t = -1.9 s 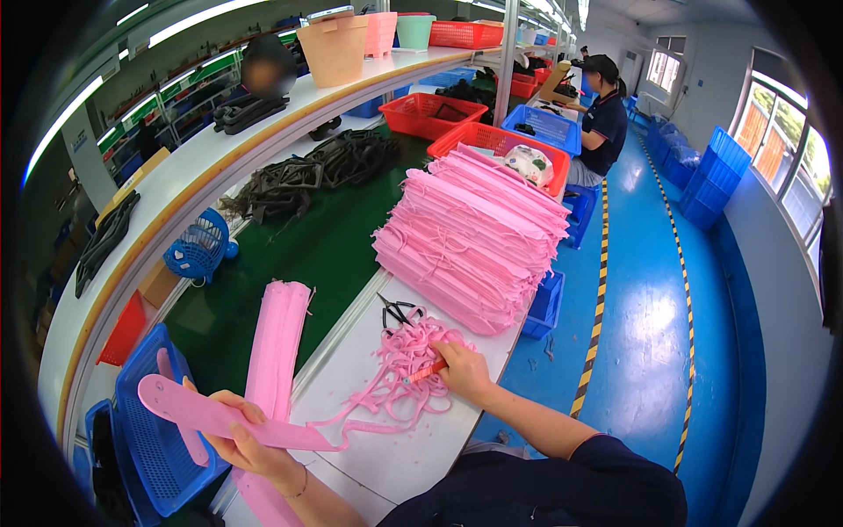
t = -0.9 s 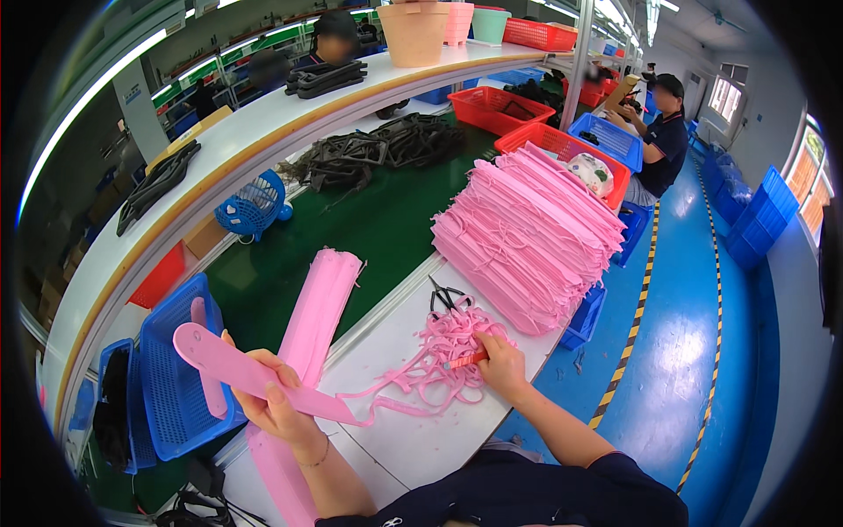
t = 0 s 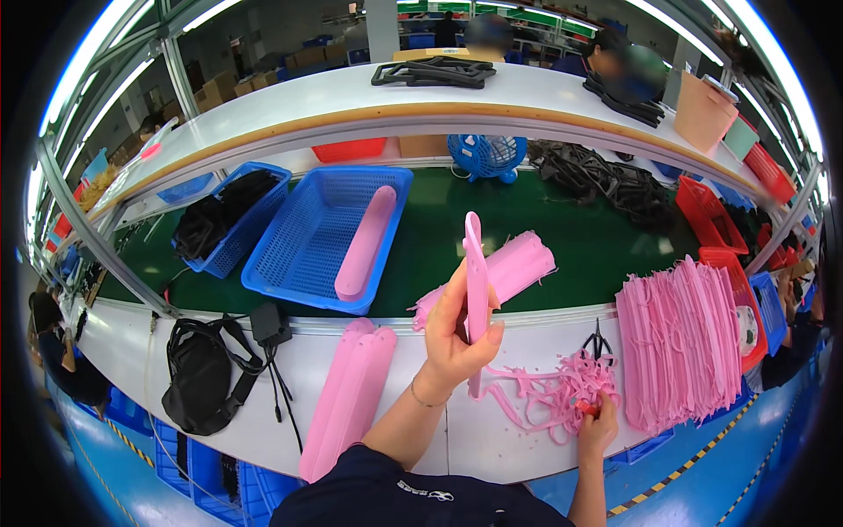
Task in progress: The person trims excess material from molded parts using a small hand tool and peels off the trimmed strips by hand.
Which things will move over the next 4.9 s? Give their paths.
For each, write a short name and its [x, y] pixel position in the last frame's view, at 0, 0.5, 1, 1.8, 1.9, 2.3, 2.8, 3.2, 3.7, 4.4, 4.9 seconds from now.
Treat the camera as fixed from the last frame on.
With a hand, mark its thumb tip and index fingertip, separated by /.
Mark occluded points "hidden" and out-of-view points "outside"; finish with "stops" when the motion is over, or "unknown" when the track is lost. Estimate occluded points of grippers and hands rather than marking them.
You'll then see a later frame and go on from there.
red craft knife: [589, 408] [590, 408] [577, 398] [547, 372] [547, 372] [567, 369] [663, 405] [629, 399] [598, 392] [594, 396] [644, 412]
long pink molded part: [477, 300] [481, 300] [482, 293] [497, 294] [493, 296] [479, 291] [392, 264] [541, 323] [469, 344] [371, 399] [371, 399]
long pink molded part: hidden hidden hidden hidden hidden hidden hidden hidden hidden [491, 282] [534, 279]
thin pink edge strip: [527, 377] [526, 377] [537, 378] [521, 423] [520, 417] [534, 383] [566, 365] [588, 351] hidden hidden hidden
left hand: [491, 318]/[471, 255] [503, 328]/[474, 255] [502, 309]/[489, 250] [491, 273]/[529, 287] [478, 266]/[521, 280] [453, 259]/[502, 269] [361, 252]/[404, 237] [547, 352]/[530, 296] [462, 382]/[442, 335] [493, 294]/[484, 268] [522, 301]/[517, 275]
right hand: [594, 414]/[602, 393] [594, 414]/[602, 394] [620, 395]/[622, 390] [532, 380]/[530, 389] [533, 381]/[532, 388] [546, 375]/[539, 382] [644, 404]/[636, 416] [639, 379]/[638, 385] [593, 405]/[602, 388] [586, 402]/[594, 389] [646, 396]/[625, 388]

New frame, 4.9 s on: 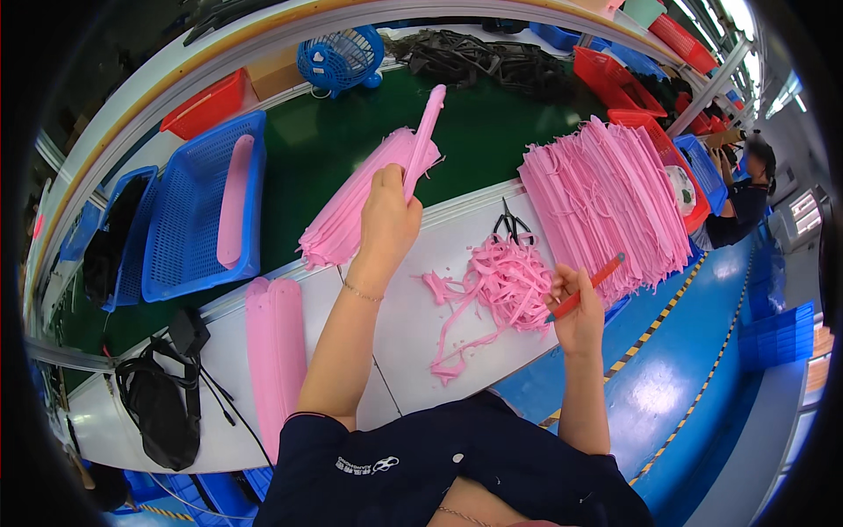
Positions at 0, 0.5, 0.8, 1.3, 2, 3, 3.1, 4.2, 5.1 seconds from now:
red craft knife: [585, 289] [574, 304] [561, 306] [559, 306] [568, 302] [561, 278] [556, 283] [508, 330] [563, 283]
long pink molded part: [411, 174] [430, 336] [425, 341] [423, 343] [413, 351] [407, 354] [408, 354] [410, 358] [420, 344]
left hand: [404, 201]/[391, 175] [433, 350]/[445, 297] [426, 356]/[441, 307] [421, 359]/[437, 309] [413, 364]/[433, 308] [408, 350]/[430, 309] [411, 352]/[431, 309] [433, 361]/[441, 310] [428, 346]/[438, 304]
right hand: [581, 271]/[555, 266] [537, 287]/[538, 268] [521, 294]/[520, 276] [517, 292]/[518, 275] [525, 288]/[515, 274] [528, 266]/[527, 256] [529, 266]/[526, 256] [484, 283]/[480, 267] [533, 262]/[533, 250]

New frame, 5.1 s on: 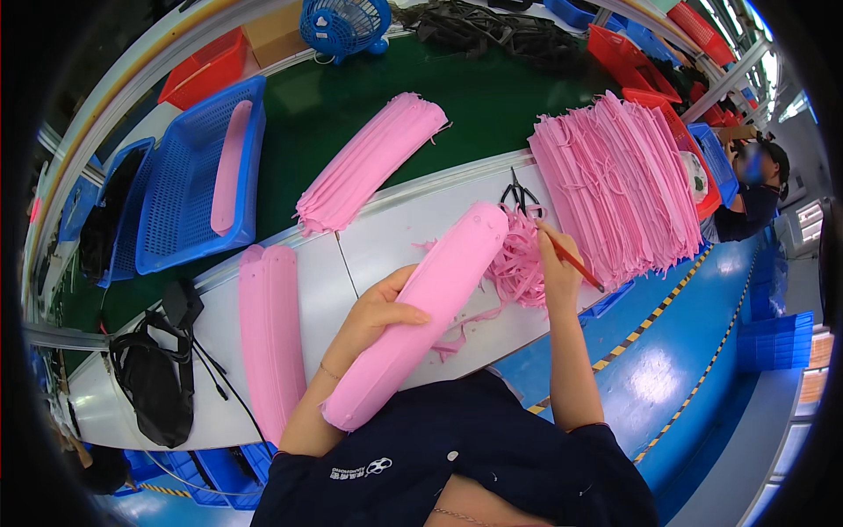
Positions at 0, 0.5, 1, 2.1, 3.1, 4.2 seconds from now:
red craft knife: [570, 260] [559, 241] [569, 268] [642, 306] [575, 213] [559, 234]
long pink molded part: [420, 315] [434, 301] [437, 289] [259, 231] [405, 255] [284, 332]
left hand: [428, 317]/[440, 273] [428, 316]/[431, 269] [454, 320]/[433, 256] [196, 211]/[212, 161] [422, 231]/[417, 204] [309, 287]/[292, 256]
right hand: [541, 235]/[541, 223] [532, 224]/[516, 210] [527, 244]/[517, 227] [615, 272]/[611, 262] [550, 230]/[553, 214] [530, 233]/[522, 228]

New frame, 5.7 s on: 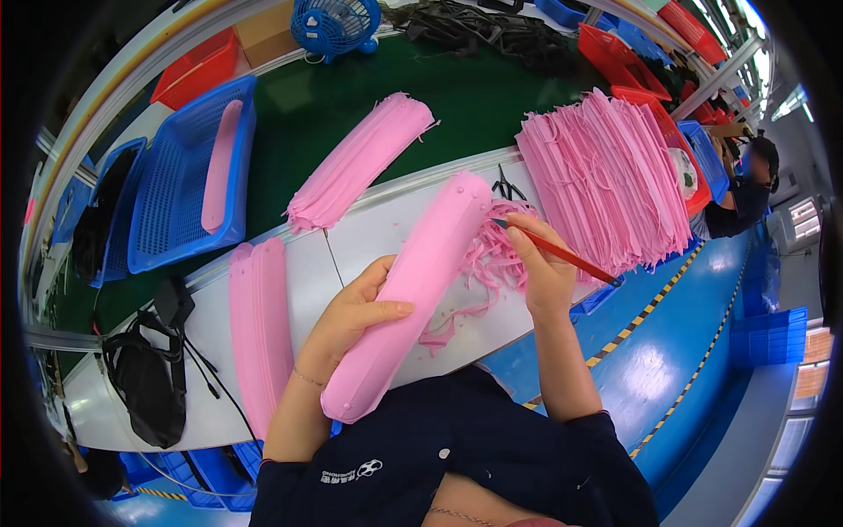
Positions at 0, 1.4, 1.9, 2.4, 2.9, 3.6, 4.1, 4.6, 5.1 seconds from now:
red craft knife: [557, 253] [537, 300] [566, 282] [543, 248] [543, 253] [506, 303] [596, 213] [544, 231] [556, 245]
long pink molded part: [408, 295] [403, 309] [402, 322] [404, 311] [404, 311] [404, 316] [406, 312] [408, 303] [424, 280]
left hand: [413, 309]/[417, 267] [398, 333]/[410, 284] [374, 335]/[406, 297] [414, 330]/[419, 282] [416, 332]/[420, 284] [412, 337]/[421, 289] [410, 331]/[418, 285] [406, 322]/[414, 279] [434, 305]/[414, 248]
right hand: [515, 235]/[516, 216] [498, 245]/[492, 227] [539, 225]/[534, 203] [496, 231]/[488, 215] [494, 230]/[488, 215] [483, 238]/[479, 221] [552, 191]/[554, 173] [518, 214]/[501, 200] [515, 223]/[501, 206]

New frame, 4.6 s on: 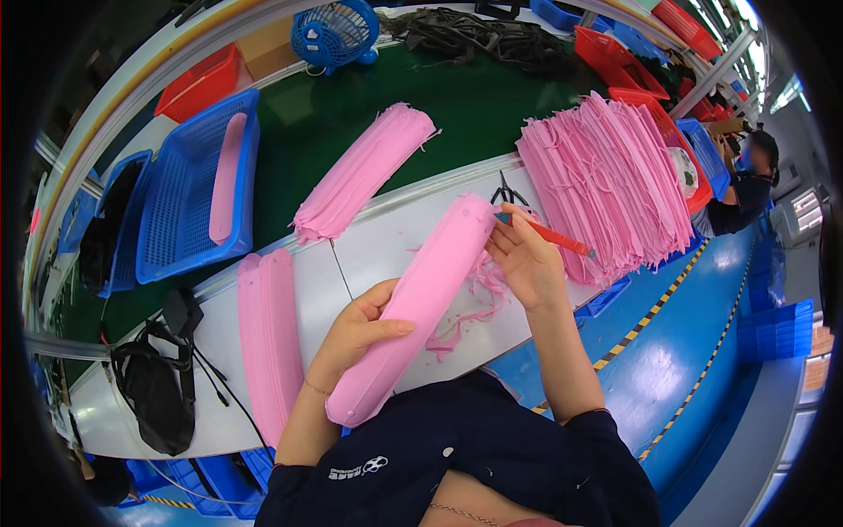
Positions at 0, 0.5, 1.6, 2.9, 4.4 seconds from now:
red craft knife: [545, 235] [557, 248] [510, 310] [544, 241] [647, 286]
long pink molded part: [414, 308] [424, 287] [420, 285] [402, 281] [198, 293]
left hand: [412, 327]/[420, 285] [440, 310]/[419, 255] [438, 313]/[412, 259] [422, 310]/[398, 257] [141, 285]/[154, 226]
right hand: [519, 219]/[503, 205] [516, 227]/[502, 212] [488, 251]/[487, 235] [516, 224]/[498, 208] [608, 259]/[606, 250]

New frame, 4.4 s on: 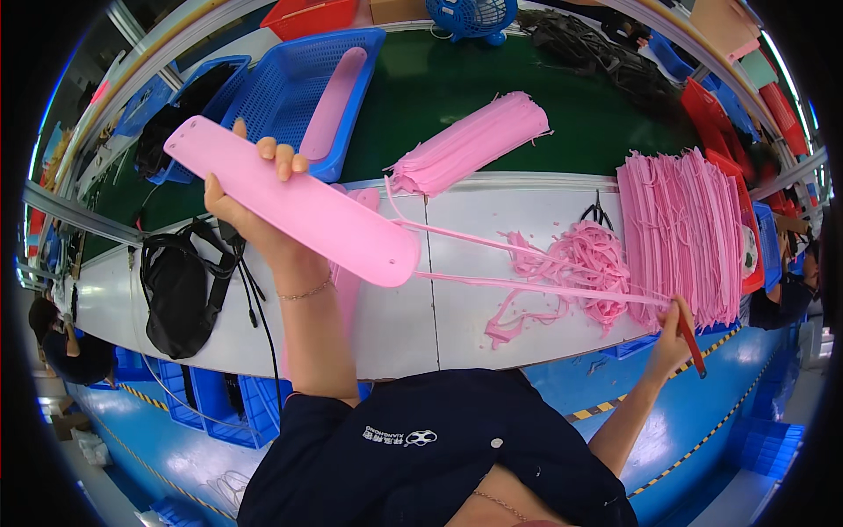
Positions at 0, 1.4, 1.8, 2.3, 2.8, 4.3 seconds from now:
red craft knife: [690, 340] [506, 315] [617, 249] [615, 259] [620, 242] [620, 276]
long pink molded part: [292, 202] [336, 281] [346, 276] stops
long pink molded part: hidden hidden hidden [471, 147] [515, 138] [484, 290]
long pink molded part: hidden hidden hidden hidden [481, 125] [481, 147]
left hand: [216, 177]/[250, 122] [361, 272]/[341, 228] [444, 242]/[437, 208] [465, 136]/[446, 136] [501, 174]/[487, 144] [503, 280]/[515, 248]
right hand: [665, 303]/[666, 294] [492, 306]/[468, 305] [613, 234]/[597, 223] [610, 243]/[591, 232] [616, 226]/[593, 217] [583, 248]/[584, 231]

